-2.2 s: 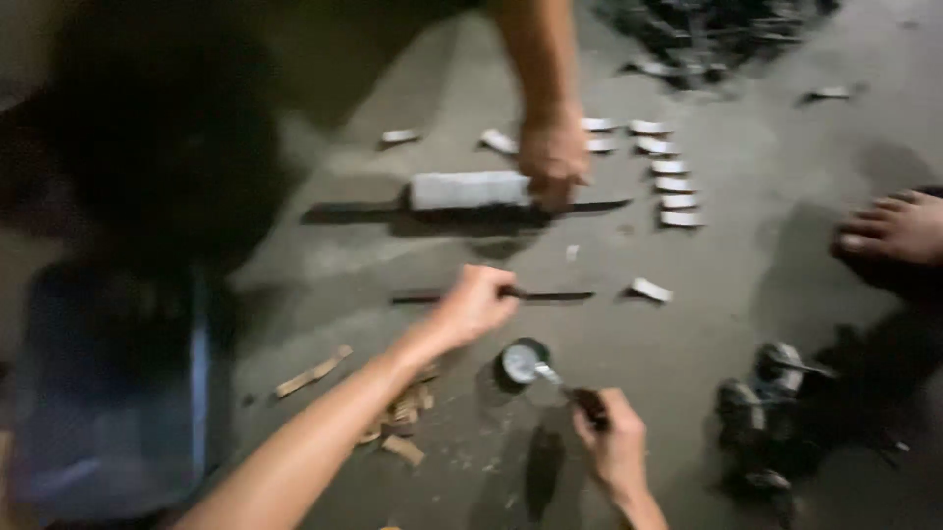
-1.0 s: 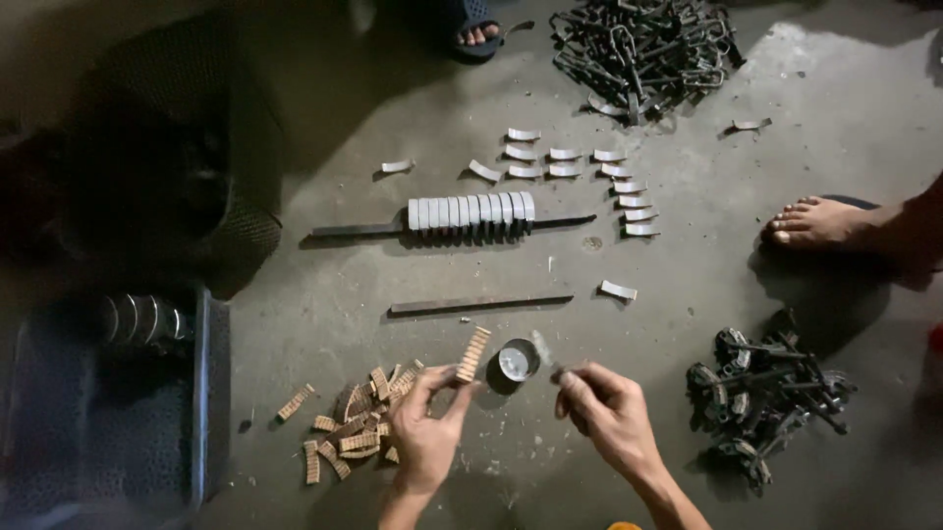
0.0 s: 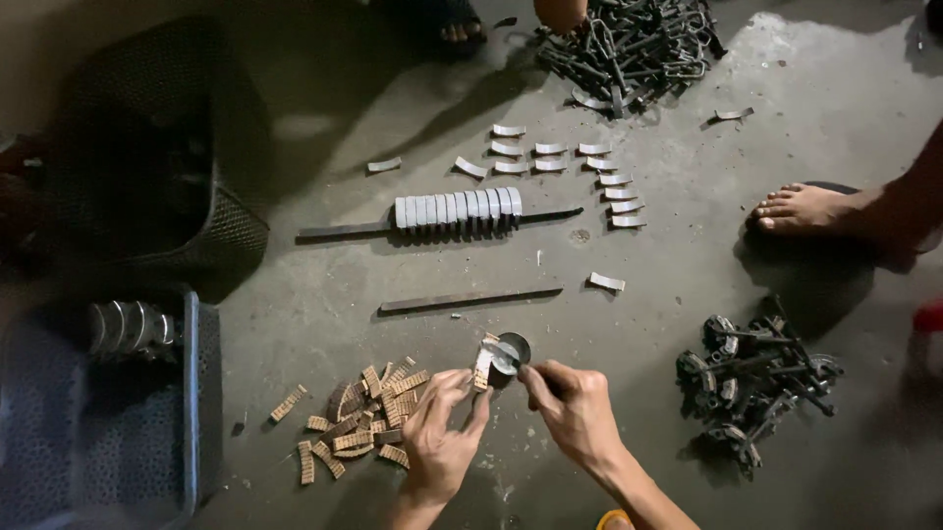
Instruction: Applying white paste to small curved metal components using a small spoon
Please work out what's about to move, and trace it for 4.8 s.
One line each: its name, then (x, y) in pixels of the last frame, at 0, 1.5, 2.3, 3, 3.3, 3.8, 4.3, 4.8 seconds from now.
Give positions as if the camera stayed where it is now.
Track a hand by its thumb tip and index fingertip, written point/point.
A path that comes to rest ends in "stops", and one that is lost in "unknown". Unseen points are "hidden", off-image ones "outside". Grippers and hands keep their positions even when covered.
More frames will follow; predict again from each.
small metal spoon: (510, 359) (485, 360) (527, 346) (538, 362) (542, 367) (532, 357) (527, 374) (535, 370)
curved ribbed tan strip: (485, 362) (468, 342) (474, 351) (603, 261) stops
left hand: (488, 396)/(471, 399) (466, 375)/(451, 362) (470, 384)/(457, 375) (598, 260)/(595, 254) (538, 252)/(537, 248) (541, 386)/(495, 328) (513, 393)/(504, 327) (449, 401)/(447, 386)
right hand: (524, 374)/(519, 379) (503, 371)/(500, 391) (537, 351)/(530, 355) (517, 402)/(514, 396) (557, 384)/(557, 382) (557, 360)/(562, 370) (545, 381)/(550, 389) (550, 387)/(548, 374)

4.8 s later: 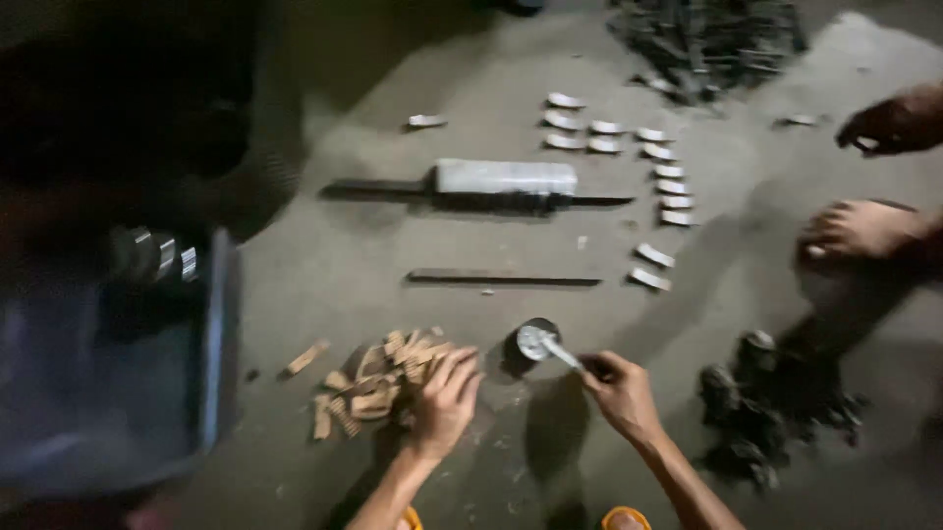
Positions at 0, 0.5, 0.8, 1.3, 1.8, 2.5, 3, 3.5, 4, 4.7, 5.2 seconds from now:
small metal spoon: (566, 356) (557, 353) (557, 351) (547, 352) (550, 344) (587, 314) (536, 315) (529, 358) (531, 359) (574, 368) (641, 361)
curved ribbed tan strip: (306, 358) (299, 361) (339, 349) (504, 329) (509, 332) (509, 346) (524, 368) (514, 337) (513, 339) (542, 317) (635, 306)
left hand: (478, 375)/(479, 360) (289, 384)/(292, 370) (336, 377)/(326, 367) (496, 362)/(481, 346) (501, 366)/(488, 356) (491, 368)/(484, 342) (515, 389)/(492, 331) (510, 370)/(495, 365) (509, 369)/(494, 364) (520, 340)/(517, 323) (603, 319)/(601, 290)
right hand: (580, 375)/(579, 361) (570, 374)/(577, 354) (570, 374)/(568, 371) (564, 370)/(553, 380) (566, 367)/(560, 359) (600, 343)/(588, 346) (546, 353)/(540, 344) (544, 379)/(532, 381) (548, 382)/(542, 378) (585, 396)/(579, 391) (647, 384)/(632, 382)

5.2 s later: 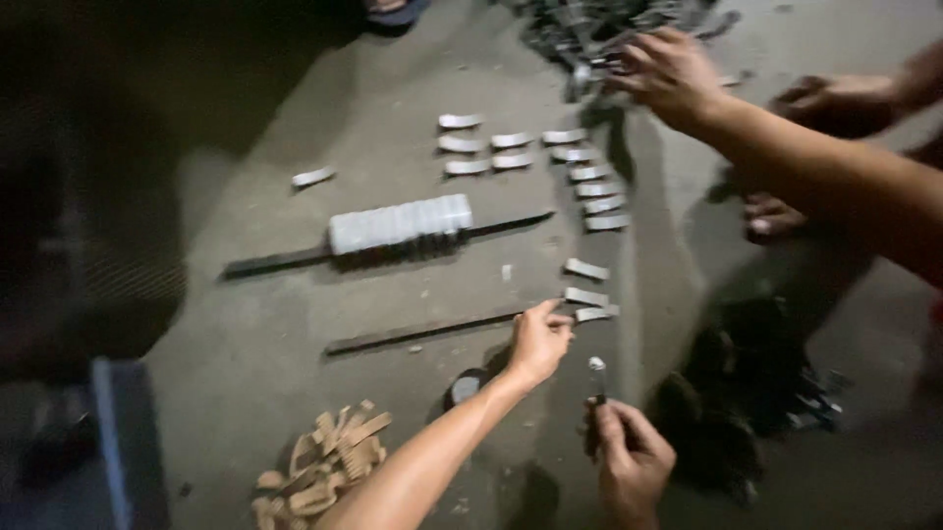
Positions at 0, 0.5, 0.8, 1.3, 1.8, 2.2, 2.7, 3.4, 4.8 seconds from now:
small metal spoon: (598, 384) (520, 373) (507, 393) (476, 426) (490, 410) (495, 403) (435, 398) (472, 415) (648, 346)
curved ribbed tan strip: hidden hidden hidden (379, 475) (421, 486) (437, 482) outside (417, 478) (608, 357)
left hand: (562, 331)/(558, 297) (319, 410)/(316, 387) (295, 422)/(292, 395) (420, 433)/(400, 419) (452, 448)/(426, 441) (457, 453)/(434, 454) (455, 427)/(466, 384) (444, 440)/(426, 429) (589, 357)/(595, 346)
right hand: (605, 412)/(592, 409) (531, 402)/(531, 390) (521, 419)/(524, 407) (496, 451)/(492, 476) (513, 444)/(510, 442) (510, 428)/(508, 431) (462, 445)/(455, 424) (493, 442)/(485, 449) (661, 382)/(647, 378)

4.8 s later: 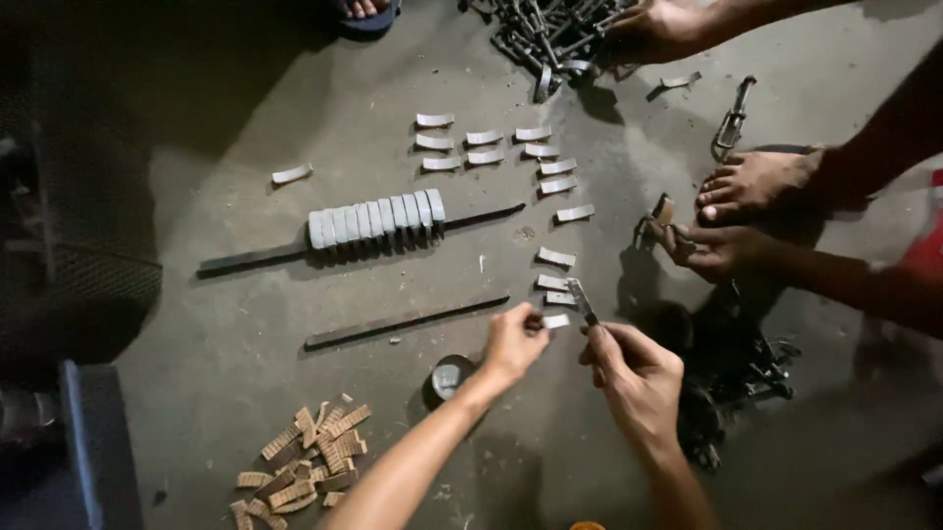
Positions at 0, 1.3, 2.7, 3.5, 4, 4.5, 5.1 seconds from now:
small metal spoon: (584, 303) (428, 378) (398, 400) (374, 382) (422, 343) (420, 384) (446, 361)
curved ribbed tan strip: hidden (280, 402) (377, 385) (395, 444) (398, 396) (384, 389) (401, 386)
left hand: (542, 332)/(546, 321) (263, 423)/(263, 408) (381, 425)/(361, 424) (393, 413)/(410, 389) (392, 430)/(380, 408) (383, 423)/(363, 418) (397, 421)/(380, 405)
right hand: (597, 333)/(586, 333) (443, 402)/(442, 398) (417, 421)/(414, 419) (401, 422)/(391, 399) (440, 370)/(429, 378) (445, 395)/(445, 412) (470, 375)/(465, 382)

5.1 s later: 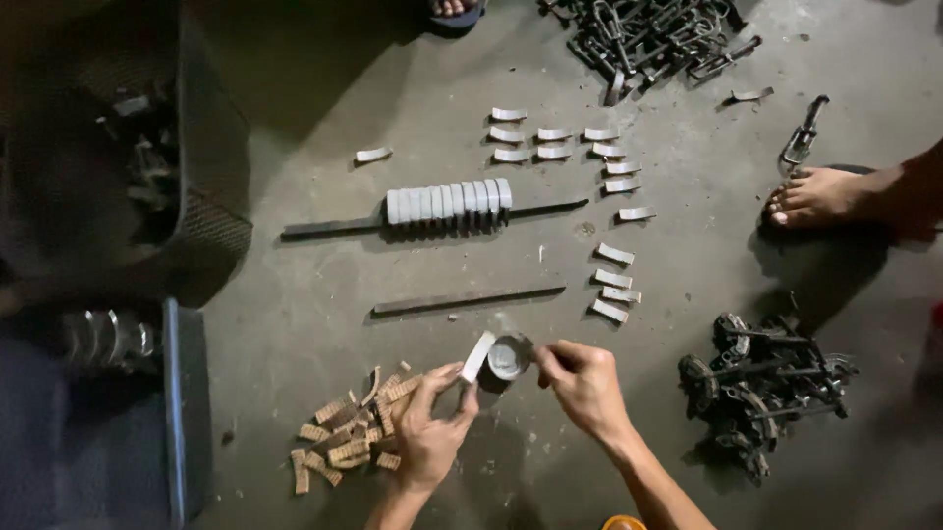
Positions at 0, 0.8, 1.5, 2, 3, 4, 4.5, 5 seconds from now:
small metal spoon: (519, 340) (572, 381) (558, 391) (550, 385) (535, 390) (542, 375) (517, 381) (518, 367)
curved ribbed tan strip: (477, 356) (365, 150) (352, 156) (375, 192) (382, 215) stops
left hand: (471, 389)/(459, 371) (384, 168)/(386, 152) (346, 168)/(339, 153) (370, 190)/(369, 193) (374, 197)/(365, 205) (353, 386)/(339, 379) (391, 444)/(386, 421) (382, 421)/(356, 393)
right hand: (542, 354)/(534, 361) (586, 398)/(580, 410) (573, 402)/(571, 416) (567, 404)/(561, 413) (555, 408)/(550, 416) (561, 394)/(560, 387) (533, 399)/(534, 396) (540, 380)/(540, 378)

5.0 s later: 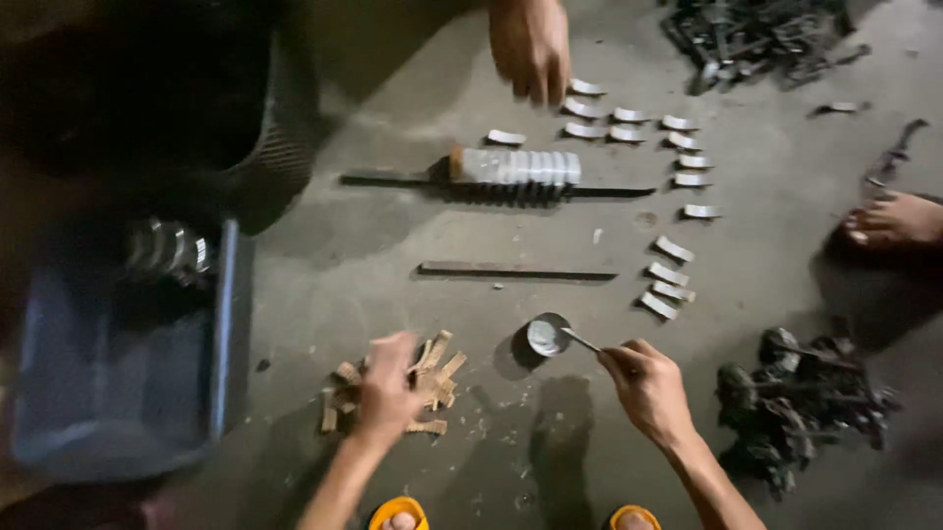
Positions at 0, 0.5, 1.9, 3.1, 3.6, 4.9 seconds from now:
small metal spoon: (582, 342) (571, 352) (592, 351) (564, 355) (559, 356) (578, 296)
left hand: (437, 369)/(417, 338) (555, 362)/(544, 301) (245, 283)/(239, 275) (539, 373)/(530, 360) (535, 368)/(517, 361) (536, 370)/(530, 346)
right hand: (604, 359)/(603, 357) (591, 363)/(596, 373) (602, 376)/(612, 361) (585, 379)/(575, 395) (579, 381)/(573, 378) (584, 328)/(574, 320)

